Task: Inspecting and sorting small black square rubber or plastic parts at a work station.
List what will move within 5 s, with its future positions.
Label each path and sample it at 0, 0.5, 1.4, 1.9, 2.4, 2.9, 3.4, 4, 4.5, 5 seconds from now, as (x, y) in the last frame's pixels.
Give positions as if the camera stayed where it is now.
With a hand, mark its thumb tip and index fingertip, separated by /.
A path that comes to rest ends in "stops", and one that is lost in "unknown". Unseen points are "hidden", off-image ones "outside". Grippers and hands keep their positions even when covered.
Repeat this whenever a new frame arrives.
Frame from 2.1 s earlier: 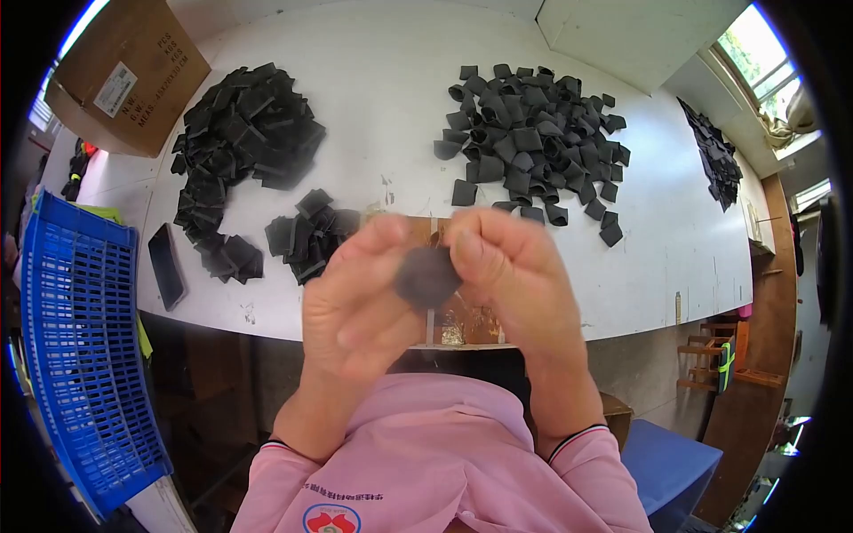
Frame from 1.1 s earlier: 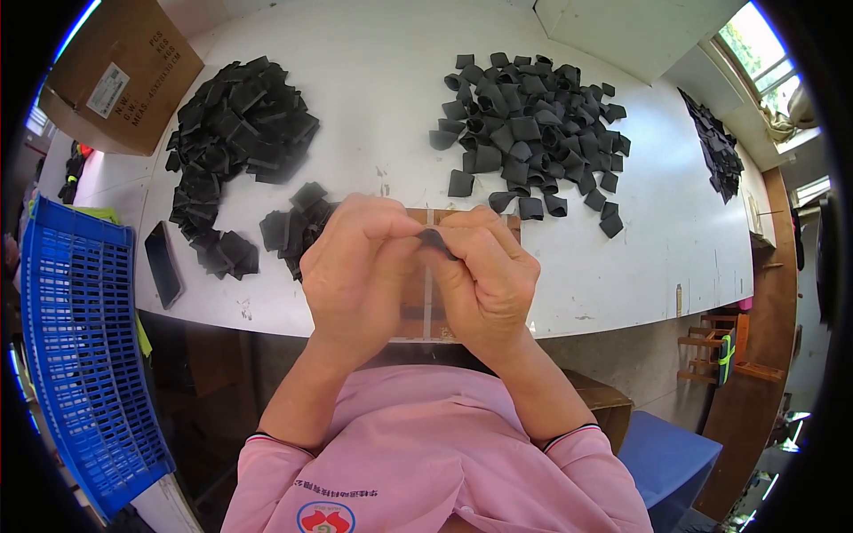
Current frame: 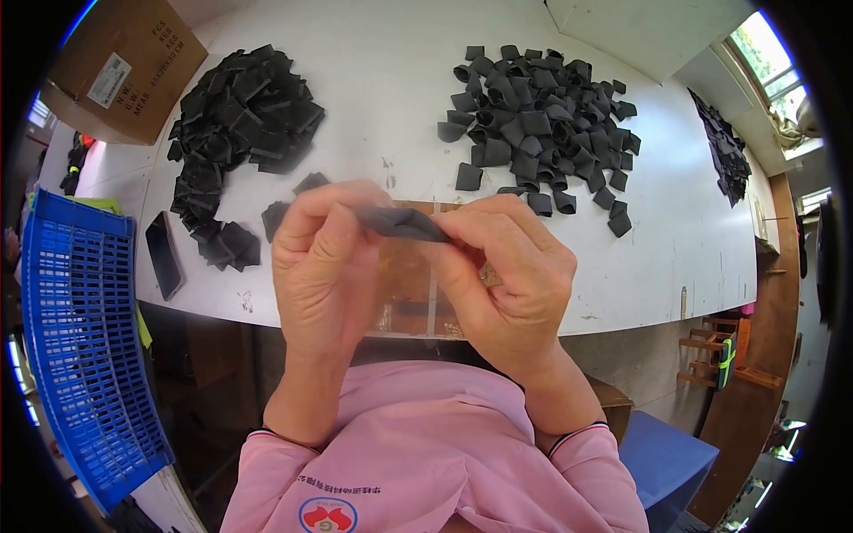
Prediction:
small black fabric sleeve: (403, 224) (446, 233) hidden hidden hidden hidden hidden hidden hidden hidden
small black fabric sleeve: hidden hidden (332, 251) (429, 293) (434, 291) (421, 291) (425, 284) (438, 242) (393, 224) (387, 232)
left hand: (334, 215)/(364, 206) (429, 232)/(433, 206) (311, 259)/(311, 249) (406, 308)/(409, 295) (408, 297)/(414, 297) (397, 279)/(392, 268) (389, 268)/(393, 247) (408, 228)/(387, 160) (339, 229)/(350, 211) (337, 232)/(350, 229)
right hand: (434, 249)/(446, 229) (452, 256)/(451, 240) (395, 304)/(396, 295) (445, 278)/(432, 283) (447, 277)/(430, 287) (438, 278)/(440, 272) (441, 273)/(441, 300) (462, 231)/(476, 201) (441, 244)/(449, 224) (440, 236)/(440, 225)

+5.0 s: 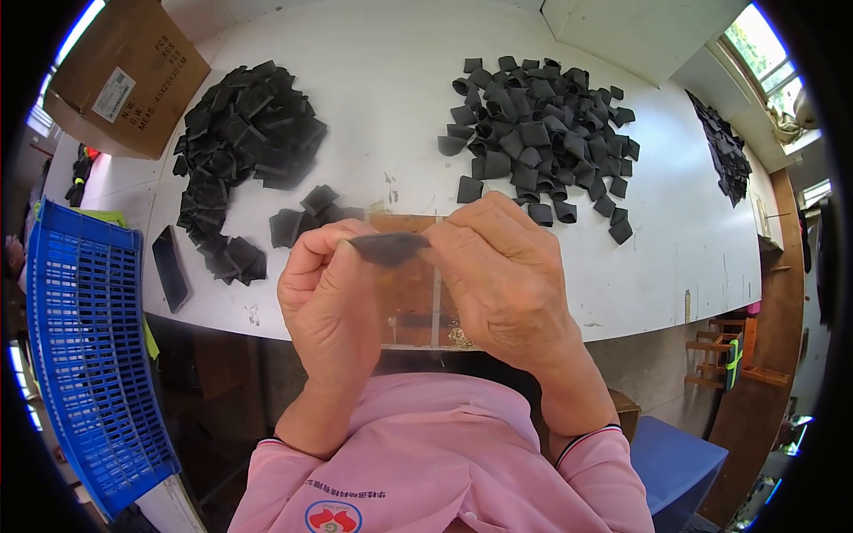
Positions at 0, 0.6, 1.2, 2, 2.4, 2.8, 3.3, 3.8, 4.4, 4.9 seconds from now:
small black fabric sleeve: (389, 248) (449, 248) (479, 236) hidden hidden hidden hidden hidden hidden hidden
small black fabric sleeve: hidden hidden hidden (316, 247) (429, 276) (455, 285) (429, 262) (402, 245) (406, 252) (425, 252)
left hand: (342, 248)/(354, 245) (399, 253)/(435, 213) (384, 244)/(385, 234) (297, 239)/(302, 239) (407, 288)/(404, 282) (434, 283)/(434, 268) (396, 247)/(409, 225) (379, 239)/(385, 234) (369, 256)/(374, 250) (370, 249)/(371, 239)
right hand: (441, 251)/(440, 240) (446, 269)/(451, 242) (466, 252)/(469, 247) (394, 332)/(405, 324) (438, 295)/(440, 285) (476, 280)/(467, 284) (448, 228)/(448, 261) (419, 274)/(441, 241) (430, 266)/(440, 252) (453, 251)/(459, 244)

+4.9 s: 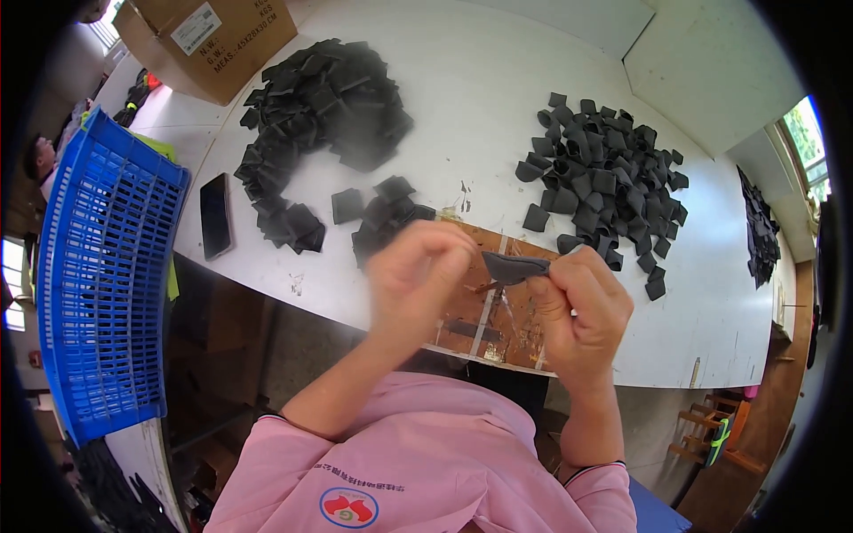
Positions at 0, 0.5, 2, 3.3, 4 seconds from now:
small black fabric sleeve: (348, 207) (342, 208) (494, 295) (521, 274) (588, 233)
left hand: (456, 251)/(460, 242) (327, 215)/(334, 203) (476, 295)/(473, 288) (494, 253)/(502, 242) (418, 207)/(424, 203)
right hand: (539, 273)/(547, 268) (496, 322)/(495, 312) (503, 300)/(509, 292) (500, 294)/(543, 256) (585, 256)/(577, 248)

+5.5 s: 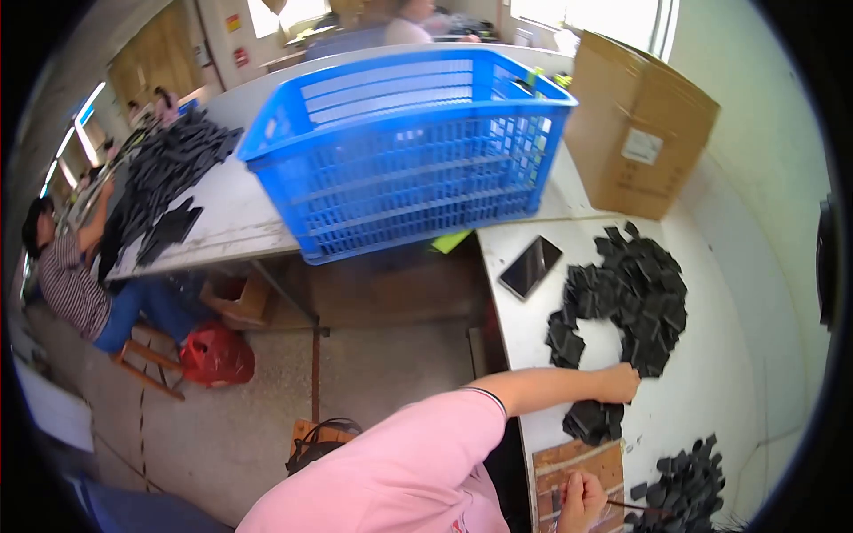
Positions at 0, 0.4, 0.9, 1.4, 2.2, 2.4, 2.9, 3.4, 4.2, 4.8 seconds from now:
small black fabric sleeve: hidden (647, 419) (618, 494) (601, 520) (596, 525) (596, 519) (603, 513) (635, 510) (654, 499) (648, 500)
left hand: (624, 397)/(621, 393) (639, 418)/(637, 417) (611, 488)/(609, 488) (595, 512)/(596, 511) (597, 517)/(596, 515) (596, 512)/(595, 512) (605, 508)/(612, 501) (636, 490)/(651, 489) (653, 490)/(662, 487) (648, 491)/(656, 487)
right hand: (575, 478)/(570, 476) (626, 449)/(644, 440) (619, 486)/(626, 477) (619, 513)/(613, 510) (610, 517)/(605, 516) (605, 514)/(605, 513) (601, 517)/(607, 516) (653, 509)/(637, 514) (639, 510)/(657, 509) (639, 509)/(647, 511)

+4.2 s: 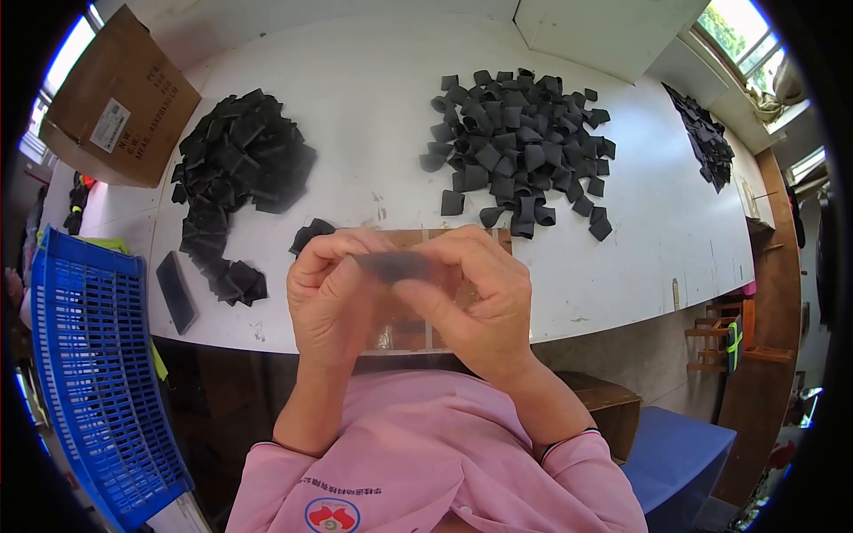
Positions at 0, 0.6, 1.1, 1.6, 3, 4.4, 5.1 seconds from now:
small black fabric sleeve: (393, 266) (402, 265) (554, 115) hidden hidden hidden hidden
small black fabric sleeve: hidden hidden hidden (309, 257) (392, 304) (413, 266) (388, 264)
left hand: (366, 276)/(370, 256) (377, 270)/(380, 254) (295, 253)/(299, 232) (297, 253)/(296, 248) (380, 296)/(377, 276) (393, 259)/(382, 222) (355, 268)/(359, 258)
right hand: (406, 290)/(421, 257) (417, 277)/(426, 265) (504, 196)/(484, 196) (416, 319)/(414, 316) (416, 294)/(417, 288) (418, 272)/(439, 239) (402, 274)/(414, 259)

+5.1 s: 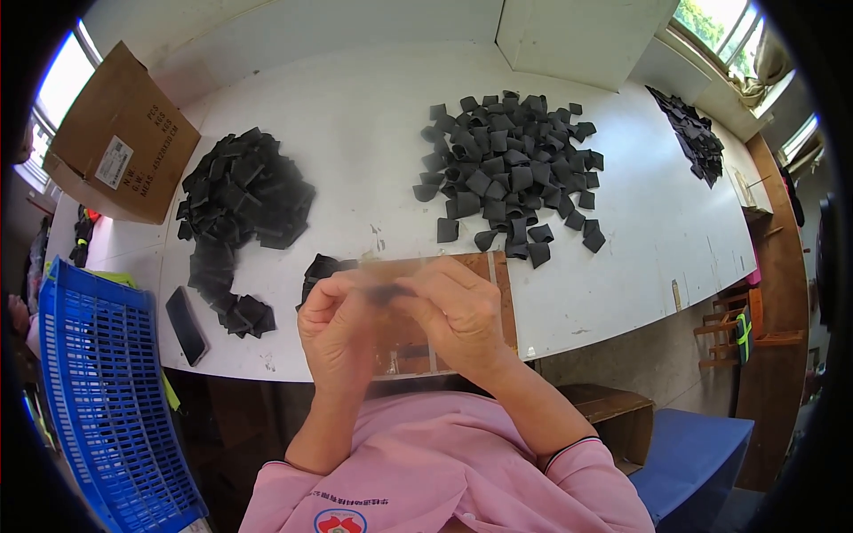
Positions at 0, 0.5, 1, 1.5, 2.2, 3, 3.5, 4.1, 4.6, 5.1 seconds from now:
small black fabric sleeve: hidden hidden hidden (330, 312) (405, 311) (404, 321) (411, 333) (396, 290) (394, 285) (409, 295)
left hand: (356, 298)/(359, 288) (358, 293)/(362, 290) (327, 332)/(315, 308) (329, 323)/(324, 314) (404, 337)/(401, 331) (393, 331)/(393, 330) (395, 330)/(388, 313) (372, 287)/(384, 261) (362, 276)/(373, 261) (389, 286)/(391, 253)
right hand: (399, 301)/(409, 286) (403, 303)/(411, 290) (442, 302)/(431, 315) (407, 341)/(405, 349) (414, 332)/(418, 321) (415, 331)/(416, 322) (428, 320)/(424, 336) (411, 261)/(414, 293) (404, 258)/(407, 289) (417, 285)/(429, 268)

